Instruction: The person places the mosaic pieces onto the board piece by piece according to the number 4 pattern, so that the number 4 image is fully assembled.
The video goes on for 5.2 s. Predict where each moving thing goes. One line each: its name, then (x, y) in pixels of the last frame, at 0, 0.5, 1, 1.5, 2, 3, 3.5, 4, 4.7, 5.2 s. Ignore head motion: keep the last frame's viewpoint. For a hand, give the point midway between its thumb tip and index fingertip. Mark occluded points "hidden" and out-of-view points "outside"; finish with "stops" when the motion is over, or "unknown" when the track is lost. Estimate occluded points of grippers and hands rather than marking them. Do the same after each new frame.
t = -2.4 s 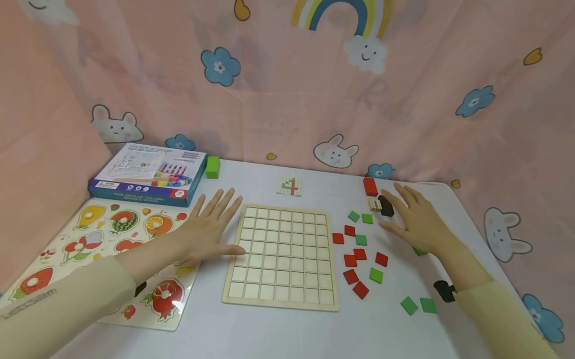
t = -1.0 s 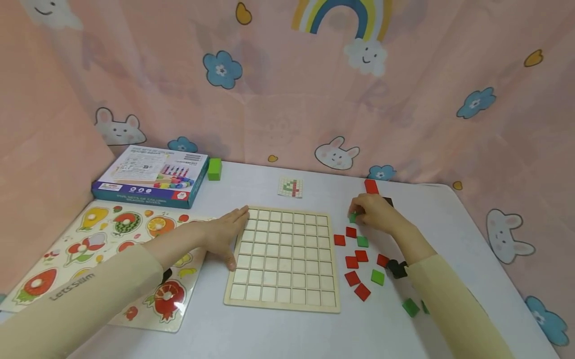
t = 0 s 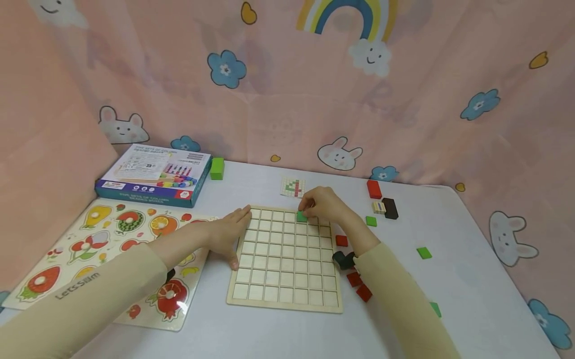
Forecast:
green square tile: (365, 242) (365, 242) (365, 242) (365, 242) (365, 242) (326, 215) (296, 220) (289, 227) stops
right hand: (303, 213) (302, 216) (343, 214) (368, 237) (367, 242) (330, 214) (298, 218) (291, 225) (306, 217) (367, 214)

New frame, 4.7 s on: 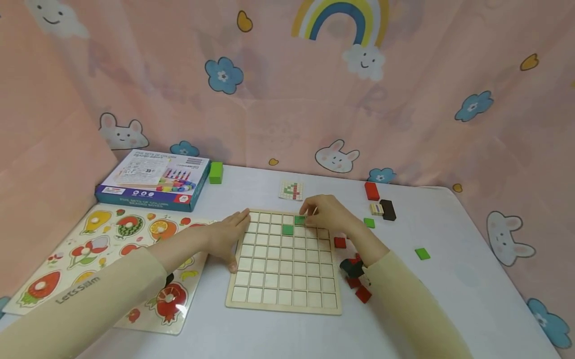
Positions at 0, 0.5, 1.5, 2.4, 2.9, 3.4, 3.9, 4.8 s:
green square tile: (369, 222) (369, 222) (370, 228) (321, 224) (281, 230) (275, 240) stops
right hand: (304, 219) (364, 215) (372, 229) (323, 222) (282, 228) (276, 237) (278, 236) (409, 232)

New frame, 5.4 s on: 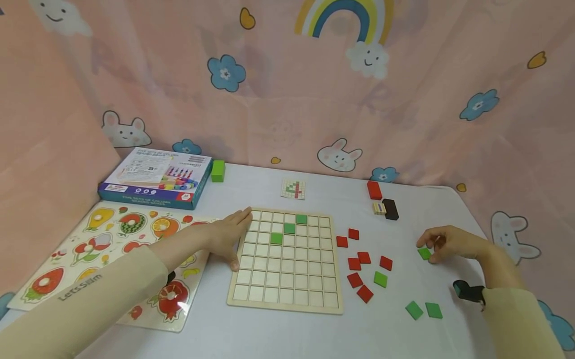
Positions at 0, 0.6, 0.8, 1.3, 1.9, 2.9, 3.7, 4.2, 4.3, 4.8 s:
green square tile: (425, 253) (413, 246) (387, 236) (305, 232) (262, 246) stops
green square tile: (434, 310) (434, 310) (434, 310) (434, 310) (434, 310) (434, 310) (434, 310) (432, 310) (431, 306) (427, 291)
right hand: (425, 256) (412, 246) (385, 235) (305, 232) (261, 244) (335, 229) (425, 292) (432, 303) (430, 300) (425, 288)

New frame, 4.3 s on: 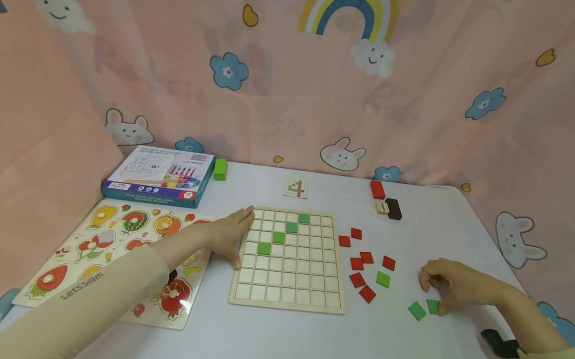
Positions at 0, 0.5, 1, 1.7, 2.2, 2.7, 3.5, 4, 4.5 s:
green square tile: (434, 307) (430, 292) (425, 279) (313, 244) (265, 248) (261, 261) stops
right hand: (433, 301) (428, 289) (425, 284) (312, 245) (268, 247) (262, 261) (326, 231) (382, 262) (384, 278)

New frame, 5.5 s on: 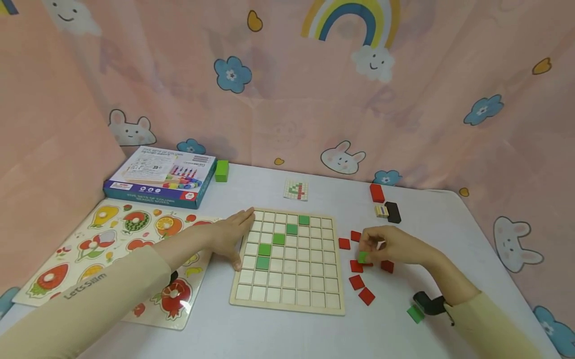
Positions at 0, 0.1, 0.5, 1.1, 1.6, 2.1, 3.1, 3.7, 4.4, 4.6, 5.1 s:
green square tile: (364, 257) (351, 250) (306, 243) (277, 261) stops
green square tile: (416, 314) (416, 314) hidden hidden hidden hidden (416, 314) (405, 298) (331, 261) (314, 260) (291, 263)
right hand: (365, 258) (352, 251) (307, 242) (279, 259) (277, 264) (332, 256) (413, 308) (405, 299) (332, 261) (314, 259) (293, 261)

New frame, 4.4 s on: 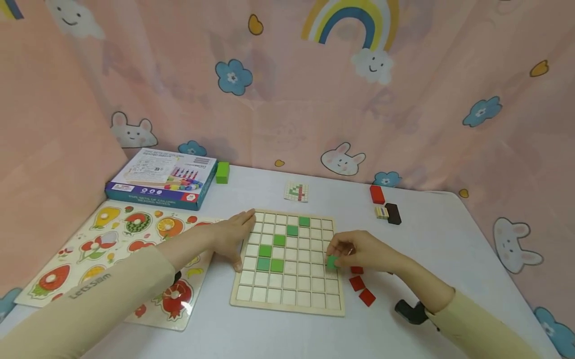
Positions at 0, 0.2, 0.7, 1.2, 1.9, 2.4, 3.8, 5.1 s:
green square tile: (332, 262) (315, 261) (292, 264) stops
red square tile: (356, 237) (356, 237) (356, 237) (356, 237) (356, 237) (355, 236) (305, 232) (305, 232)
right hand: (333, 262) (315, 260) (294, 261) (291, 263) (357, 233) (358, 238) (306, 230) (345, 246)

